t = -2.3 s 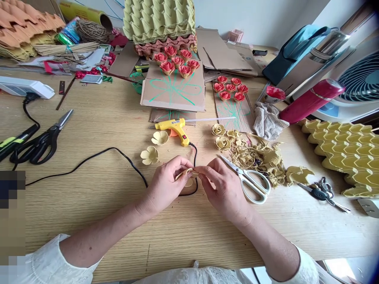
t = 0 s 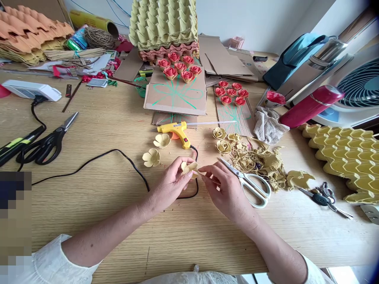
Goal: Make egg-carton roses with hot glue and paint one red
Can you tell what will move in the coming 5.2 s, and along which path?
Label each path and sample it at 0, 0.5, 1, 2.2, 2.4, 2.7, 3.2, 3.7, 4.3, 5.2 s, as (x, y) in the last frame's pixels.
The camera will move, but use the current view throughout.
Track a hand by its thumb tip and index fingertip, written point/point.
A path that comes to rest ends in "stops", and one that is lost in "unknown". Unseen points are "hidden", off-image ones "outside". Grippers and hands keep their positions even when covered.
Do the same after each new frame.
yellow egg-carton petal cup: (189, 167) (190, 177) (189, 176) (185, 178) (185, 178) (186, 177) (187, 177) (190, 177) (191, 178) (194, 175)
left hand: (193, 172)/(195, 166) (196, 183)/(198, 168) (188, 178)/(197, 169) (193, 176)/(195, 169) (193, 175)/(195, 169) (193, 175)/(196, 171) (193, 175)/(196, 173) (196, 177)/(194, 177) (196, 175)/(194, 177) (197, 169)/(197, 172)
right hand: (203, 176)/(197, 174) (205, 178)/(197, 174) (203, 180)/(193, 175) (205, 181)/(191, 178) (204, 179)/(192, 174) (204, 179)/(192, 177) (204, 178)/(193, 173) (204, 178)/(194, 178) (204, 178)/(195, 178) (206, 175)/(197, 172)

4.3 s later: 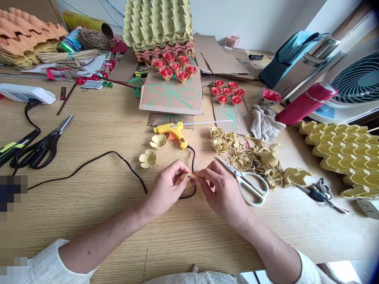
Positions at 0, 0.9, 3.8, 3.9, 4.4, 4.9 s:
thin wooden stick: hidden (198, 171) hidden (211, 157) (199, 163) (201, 161)
left hand: (193, 175)/(191, 177) (193, 169)/(194, 172) (189, 187)/(190, 170) (188, 187)/(190, 170) (183, 186)/(189, 171) (183, 183)/(186, 168)
right hand: (201, 177)/(192, 178) (203, 175)/(194, 172) (234, 189)/(229, 192) (220, 175)/(215, 178) (205, 168)/(204, 173) (196, 180)/(192, 170)

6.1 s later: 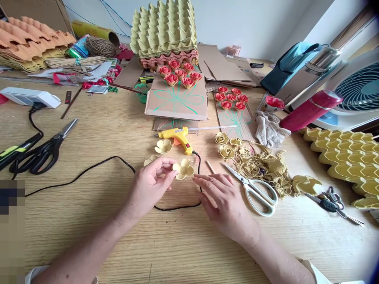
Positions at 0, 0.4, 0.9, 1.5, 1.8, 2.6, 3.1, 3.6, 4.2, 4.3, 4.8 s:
yellow egg-carton petal cup: (184, 169) (193, 185) (193, 190) (192, 192) stops
left hand: (177, 171)/(177, 166) (183, 186)/(187, 184) (184, 192)/(190, 191) (184, 192)/(191, 196) (186, 191)/(191, 190) (185, 191)/(189, 193) (184, 193)/(189, 194) (185, 195)/(188, 198) (187, 195)/(187, 199) (187, 195)/(187, 198) (183, 193)/(186, 197)
right hand: (198, 193)/(189, 188) (201, 192)/(199, 185) (198, 194)/(193, 190) (198, 193)/(192, 191) (196, 195)/(192, 193) (195, 194)/(189, 194) stops

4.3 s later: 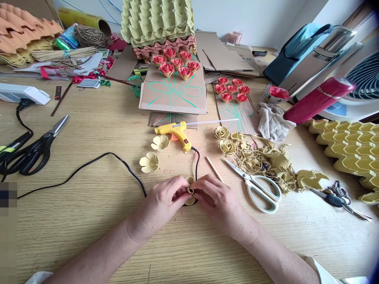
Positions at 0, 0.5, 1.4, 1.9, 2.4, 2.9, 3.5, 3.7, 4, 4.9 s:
yellow egg-carton petal cup: (190, 191) (190, 191) (191, 191) (173, 173) (173, 174) (176, 174) (179, 175) (178, 173) (179, 174) (181, 178)
yellow hot glue gun: (176, 130) (176, 130) (176, 130) (173, 131) (179, 127) (187, 114) (284, 141) (249, 183) (231, 189) (227, 197)
left hand: (186, 193)/(186, 196) (182, 191)/(185, 195) (185, 192)/(186, 195) (174, 177)/(173, 178) (172, 177)/(171, 180) (175, 179)/(174, 177) (177, 183)/(175, 178) (176, 181)/(177, 175) (175, 182)/(179, 173) (178, 184)/(183, 174)
right hand: (196, 191)/(187, 194) (195, 191)/(187, 194) (194, 191)/(188, 196) (185, 147)/(185, 141) (185, 138)/(186, 134) (190, 132)/(193, 132) (264, 182)/(243, 163) (250, 199)/(231, 191) (240, 199)/(219, 194) (236, 213)/(221, 198)

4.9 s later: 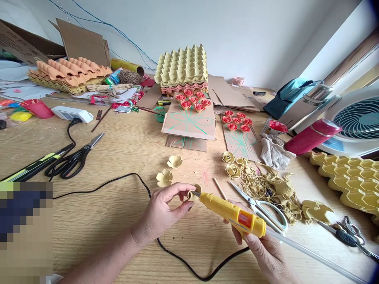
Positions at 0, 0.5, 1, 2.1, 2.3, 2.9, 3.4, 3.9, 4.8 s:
yellow egg-carton petal cup: (193, 194) (193, 194) (193, 194) (193, 194) (196, 200) (200, 206) (200, 206) (196, 204) (196, 204)
yellow hot glue gun: (235, 215) (235, 217) (236, 217) (240, 182) (228, 192) (219, 191) (220, 190) (237, 186) (243, 183)
left hand: (190, 200)/(195, 191) (190, 201)/(195, 192) (189, 200)/(195, 192) (185, 198)/(192, 196) (188, 203)/(195, 201) (192, 209)/(199, 211) (192, 209)/(200, 210) (191, 205)/(196, 207) (191, 204)/(195, 208)
right hand: (243, 234)/(228, 219) (243, 237)/(231, 217) (246, 239)/(233, 220) (224, 198)/(222, 199) (213, 205)/(211, 205) (209, 205)/(208, 205) (209, 205)/(208, 206) (220, 197)/(220, 198) (226, 201)/(227, 199)

